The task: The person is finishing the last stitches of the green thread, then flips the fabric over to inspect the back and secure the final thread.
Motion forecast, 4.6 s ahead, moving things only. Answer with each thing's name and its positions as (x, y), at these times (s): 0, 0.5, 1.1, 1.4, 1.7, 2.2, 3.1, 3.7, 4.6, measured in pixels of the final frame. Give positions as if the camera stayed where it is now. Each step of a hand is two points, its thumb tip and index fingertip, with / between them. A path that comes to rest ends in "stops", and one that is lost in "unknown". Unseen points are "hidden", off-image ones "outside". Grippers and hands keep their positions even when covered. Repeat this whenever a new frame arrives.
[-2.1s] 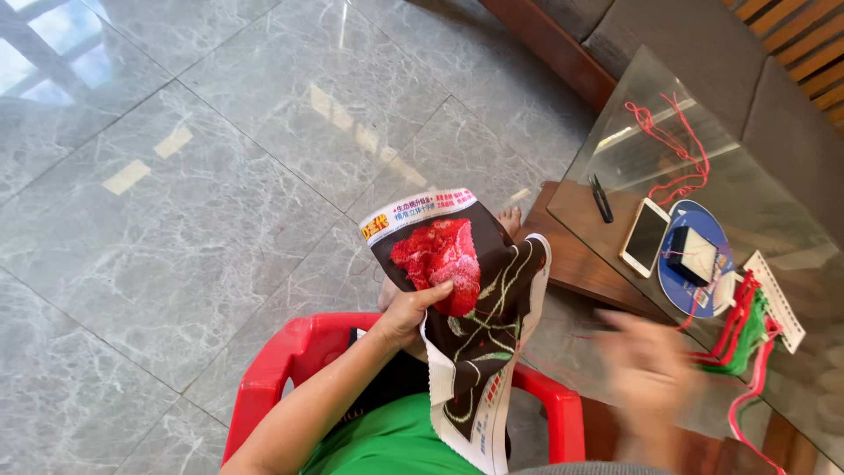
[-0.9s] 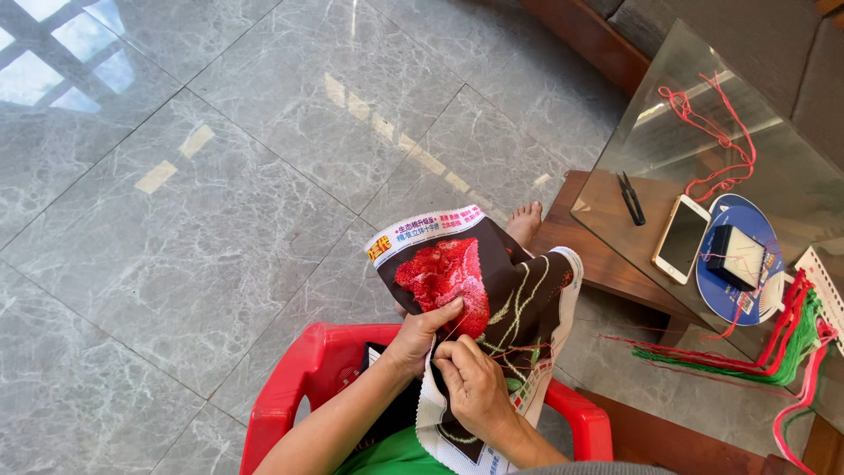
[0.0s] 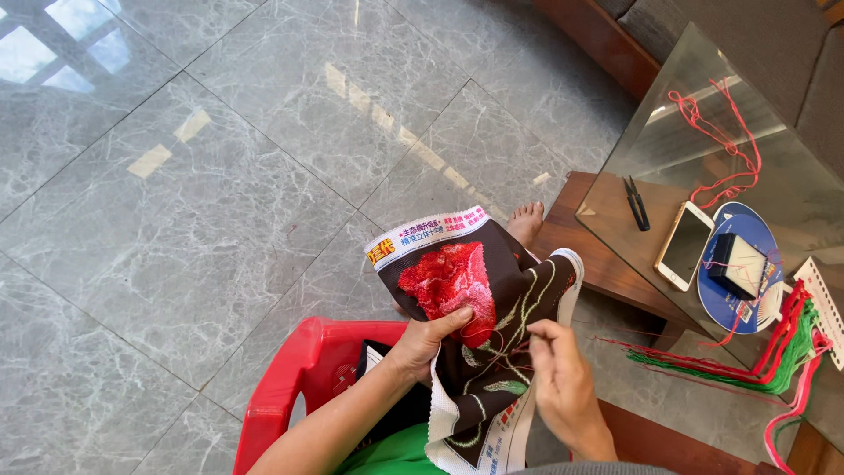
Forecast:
needle with pink thread: (524, 331) (488, 319) (485, 317) (485, 317) (486, 317) (486, 317) (486, 325) (486, 327) (489, 331)
left hand: (469, 312)/(474, 294) (470, 315)/(475, 300) (470, 315)/(475, 300) (470, 314)/(474, 301) (470, 315)/(474, 300) (474, 317)/(478, 300) (479, 318)/(481, 312) (480, 319)/(478, 307) (483, 321)/(476, 306)
right hand: (534, 347)/(530, 331) (494, 332)/(494, 318) (497, 329)/(493, 317) (497, 328)/(492, 316) (499, 330)/(493, 317) (498, 327)/(492, 316) (495, 335)/(492, 327) stops

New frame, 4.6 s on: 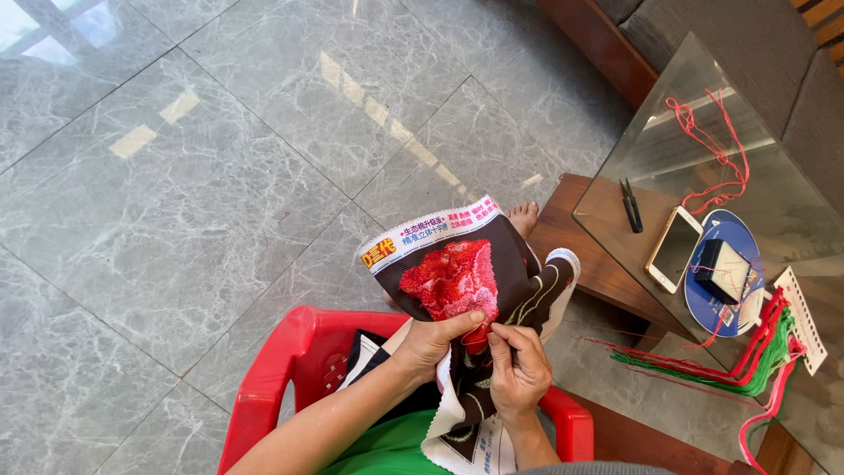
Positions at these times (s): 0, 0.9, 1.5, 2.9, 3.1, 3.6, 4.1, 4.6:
needle with pink thread: (488, 325) (485, 325) (492, 335) (522, 273) (500, 296) (535, 214) (573, 195) (491, 288)
left hand: (481, 315)/(475, 299) (478, 316)/(475, 307) (489, 323)/(484, 301) (481, 304)/(477, 279) (485, 304)/(480, 281) (483, 306)/(479, 282) (481, 309)/(477, 285) (476, 306)/(471, 286)
right hand: (492, 334)/(494, 326) (490, 335)/(491, 328) (494, 336)/(509, 332) (551, 287)/(533, 257) (505, 299)/(498, 296) (538, 216)/(539, 213) (578, 190)/(585, 189) (499, 292)/(491, 289)

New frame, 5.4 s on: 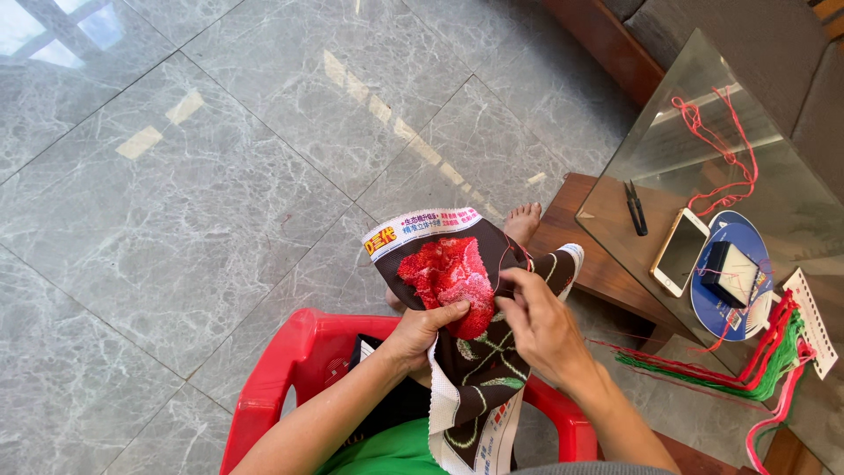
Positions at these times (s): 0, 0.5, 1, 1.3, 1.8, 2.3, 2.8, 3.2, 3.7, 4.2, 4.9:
dark cross-stitch fabric with red rose: (479, 319) (479, 316) (478, 316) (478, 316) (479, 318) (479, 320) (484, 328) (484, 330) stops
needle with pink thread: (498, 280) (488, 306) (486, 305) (487, 306) (486, 313) (488, 317) (490, 326) (492, 328) (493, 330) (495, 331) (502, 334)
left hand: (473, 307)/(470, 287) (467, 306)/(469, 289) (467, 306)/(470, 292) (467, 307)/(470, 292) (471, 306)/(470, 291) (474, 312)/(476, 297) (480, 320)/(483, 312) (484, 322)/(485, 315) (484, 326)/(485, 316) (485, 327)/(485, 315) (490, 331)/(481, 306)
right hand: (502, 301)/(495, 281) (496, 320)/(494, 306) (496, 318)/(492, 305) (498, 317)/(492, 306) (492, 322)/(492, 315) (494, 327)/(491, 321) (496, 338)/(495, 330) (496, 339)/(496, 332) (496, 343)/(497, 336) (498, 344)/(499, 336) (503, 344)/(508, 338)

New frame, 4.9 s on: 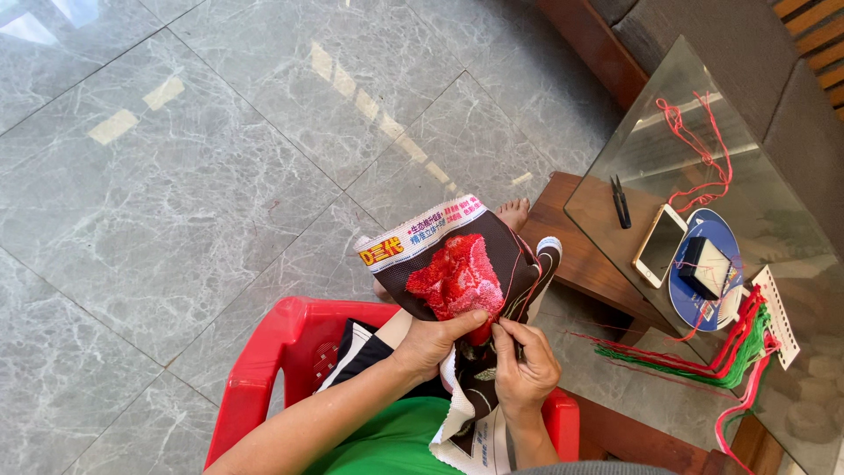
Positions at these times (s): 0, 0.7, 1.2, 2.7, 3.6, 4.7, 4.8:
needle with pink thread: (496, 318) (494, 317) (494, 316) (482, 305) (675, 295) (499, 268) (501, 270)
right hand: (497, 327)/(501, 322) (497, 331)/(499, 319) (499, 330)/(499, 319) (491, 308)/(489, 301) (592, 217)/(590, 203) (501, 267)/(504, 266) (506, 265)/(511, 265)

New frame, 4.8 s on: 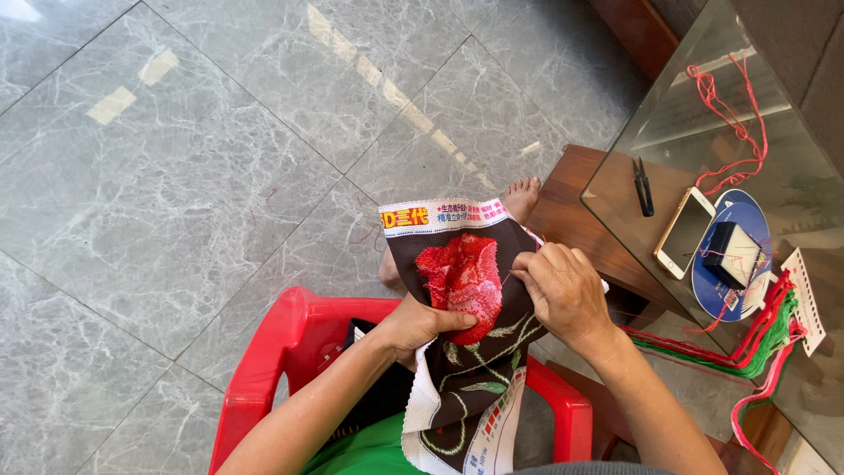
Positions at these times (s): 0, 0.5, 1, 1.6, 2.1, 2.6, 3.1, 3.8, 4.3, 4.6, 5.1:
needle with pink thread: (510, 272) (500, 289) (482, 286) (503, 281) (494, 319) (486, 317) stops
left hand: (489, 332)/(483, 291) (487, 323)/(482, 290) (487, 324)/(483, 289) (482, 316)/(475, 283) (473, 312)/(472, 291) stops
right hand: (516, 268)/(521, 266) (515, 295)/(505, 288) (501, 302)/(487, 288) (512, 300)/(509, 287) (500, 336)/(500, 323) (494, 332)/(493, 320) stops

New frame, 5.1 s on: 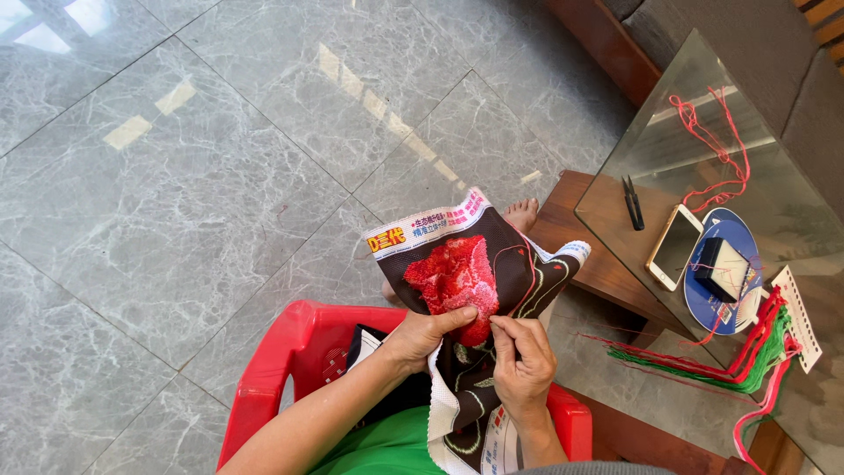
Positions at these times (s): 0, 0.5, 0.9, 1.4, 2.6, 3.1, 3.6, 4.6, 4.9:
dark cross-stitch fabric with red rose: (479, 322) (479, 322) (478, 323) (478, 323) (471, 308) (481, 327) (489, 336) (479, 318) (479, 316)
needle with pink thread: (488, 317) (487, 318) (486, 317) (484, 318) (478, 308) (523, 398) outside (466, 335) (470, 329)
left hand: (473, 312)/(473, 293) (474, 314)/(474, 294) (474, 313)/(472, 294) (476, 314)/(473, 293) (483, 321)/(472, 291) (485, 315)/(466, 282) (485, 314)/(476, 291) (467, 317)/(468, 313) (466, 314)/(466, 306)

